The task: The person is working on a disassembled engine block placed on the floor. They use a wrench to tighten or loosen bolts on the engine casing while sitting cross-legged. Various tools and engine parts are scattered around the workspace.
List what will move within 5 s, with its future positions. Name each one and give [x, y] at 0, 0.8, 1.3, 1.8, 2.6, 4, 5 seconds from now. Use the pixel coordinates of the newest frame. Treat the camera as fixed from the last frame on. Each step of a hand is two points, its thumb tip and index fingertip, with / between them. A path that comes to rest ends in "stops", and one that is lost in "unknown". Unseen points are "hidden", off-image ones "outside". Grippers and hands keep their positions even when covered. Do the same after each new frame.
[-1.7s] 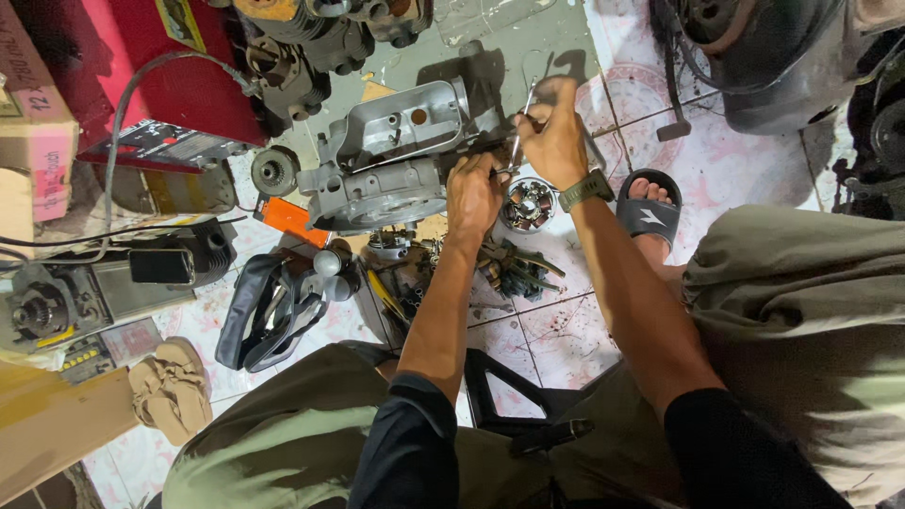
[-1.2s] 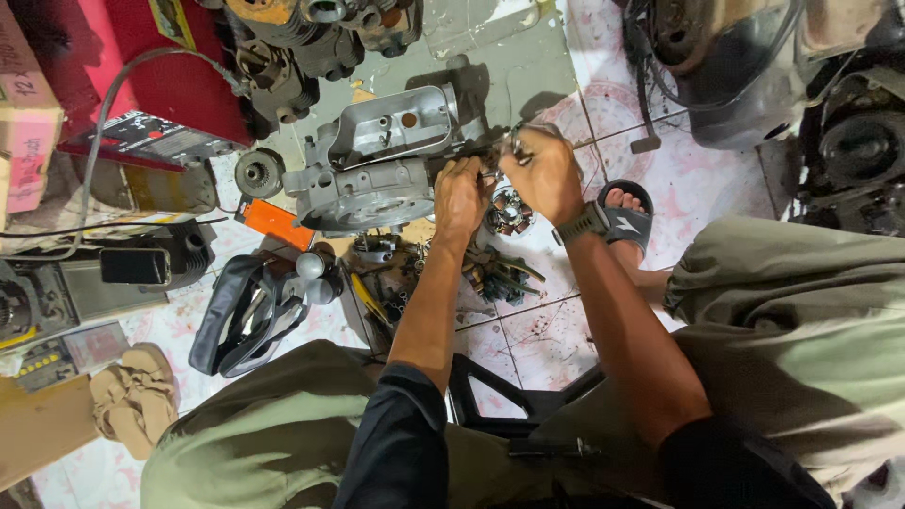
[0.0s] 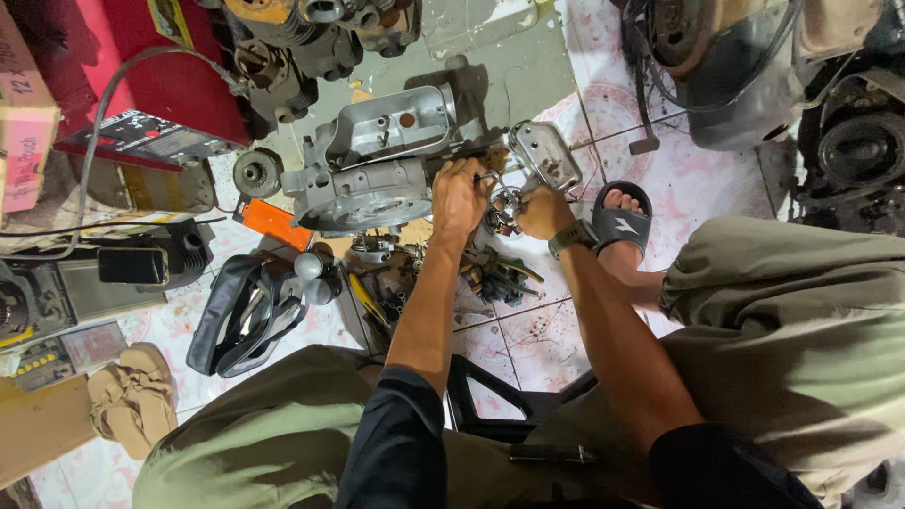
silver metal wrench: [509, 198] [507, 166] [509, 143] [504, 134] [512, 183] [503, 178] [506, 136]
right hand: [518, 219]/[521, 212] [520, 158]/[515, 162] [507, 140]/[516, 117] [503, 130]/[515, 92] [520, 185]/[523, 181] [513, 184]/[513, 175] [500, 136]/[522, 102]

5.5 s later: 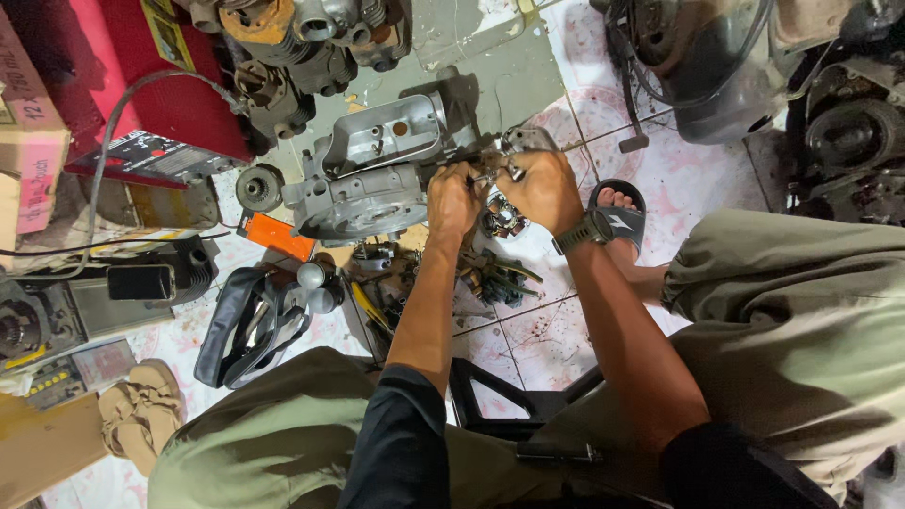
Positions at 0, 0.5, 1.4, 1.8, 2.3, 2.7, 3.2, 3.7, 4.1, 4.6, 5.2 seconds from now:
silver metal wrench: [501, 171] [505, 195] [496, 178] [495, 152] [488, 137] [499, 165] [502, 186] [500, 190] [497, 191] [496, 190] [492, 178]
right hand: [496, 175]/[505, 163] [521, 222]/[519, 216] [506, 180]/[506, 169] [496, 135]/[502, 122] [486, 138]/[497, 104] [502, 165]/[506, 156] [511, 189]/[515, 184] [505, 209]/[510, 206] [495, 207]/[503, 213] [500, 203]/[509, 202] [502, 178]/[504, 175]

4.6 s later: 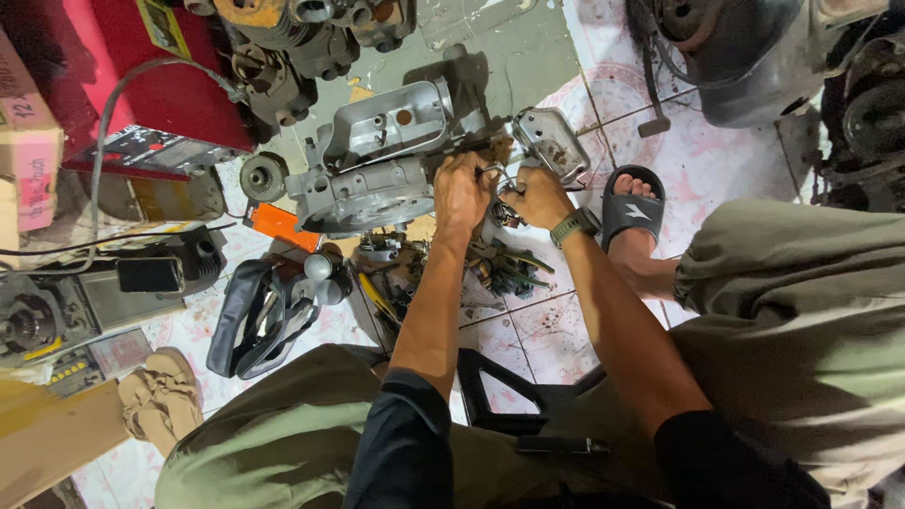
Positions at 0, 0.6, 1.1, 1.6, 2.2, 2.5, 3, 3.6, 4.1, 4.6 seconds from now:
silver metal wrench: [508, 180] [503, 166] [508, 143] [505, 122] [504, 155] [511, 188] [509, 196] [515, 201] [509, 177] [507, 158]
right hand: [512, 194]/[521, 192] [514, 166]/[517, 163] [516, 150]/[512, 136] [502, 125]/[516, 79] [499, 146]/[506, 154] [513, 179]/[512, 175] [513, 195]/[507, 184] [517, 203]/[520, 204] [511, 180]/[513, 168] [518, 153]/[509, 137]

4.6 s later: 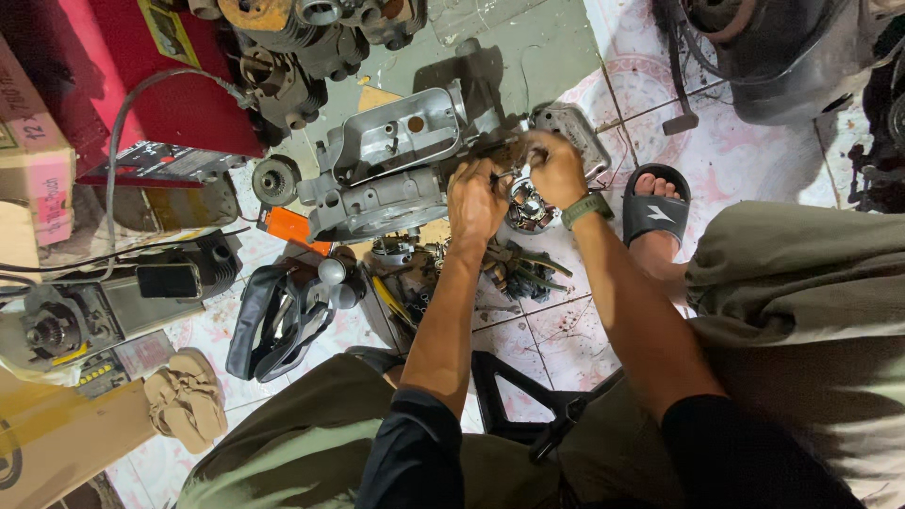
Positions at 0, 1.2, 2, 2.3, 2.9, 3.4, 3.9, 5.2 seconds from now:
silver metal wrench: [523, 161] [533, 189] [526, 185] [524, 163] [517, 137] [528, 160] [539, 206] [523, 143]
right hand: [534, 156]/[524, 139] [539, 174]/[537, 171] [527, 191]/[531, 182] [533, 166]/[531, 151] [510, 122]/[513, 104] [532, 167]/[537, 163] [543, 212]/[549, 212] [515, 130]/[517, 110]

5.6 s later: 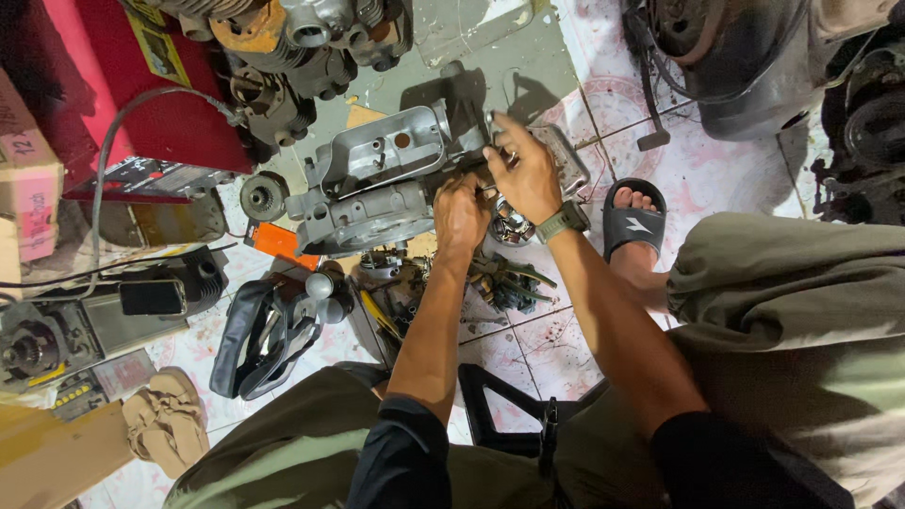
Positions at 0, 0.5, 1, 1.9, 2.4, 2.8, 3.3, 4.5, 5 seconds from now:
silver metal wrench: [495, 148] [512, 202] [517, 219] [505, 180] [504, 145] [504, 155] [519, 207] [511, 180] [505, 154]
right hand: [487, 153]/[496, 119] [514, 194]/[516, 190] [521, 222]/[527, 223] [510, 177]/[498, 162] [500, 145]/[501, 127] [502, 158]/[507, 133] [524, 213]/[530, 210] [522, 180]/[519, 166] [512, 143]/[500, 119]

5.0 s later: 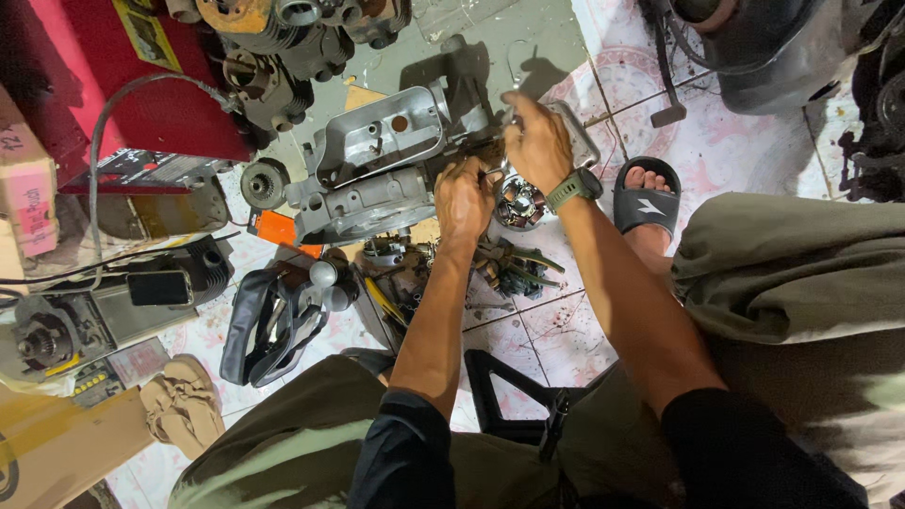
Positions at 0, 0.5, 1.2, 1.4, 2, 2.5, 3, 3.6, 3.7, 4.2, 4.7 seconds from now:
silver metal wrench: [509, 136] [516, 160] [523, 201] [518, 188] [513, 154] [514, 136] [519, 203] [523, 207] [521, 203] [516, 178] [517, 158]
right hand: [516, 124]/[502, 97] [525, 157]/[533, 154] [529, 203]/[538, 209] [523, 193]/[528, 192] [526, 146]/[517, 125] [501, 145]/[502, 122] [519, 203]/[513, 188] [526, 209]/[528, 207] [523, 214]/[530, 213] [521, 187]/[526, 179] [513, 158]/[513, 181]

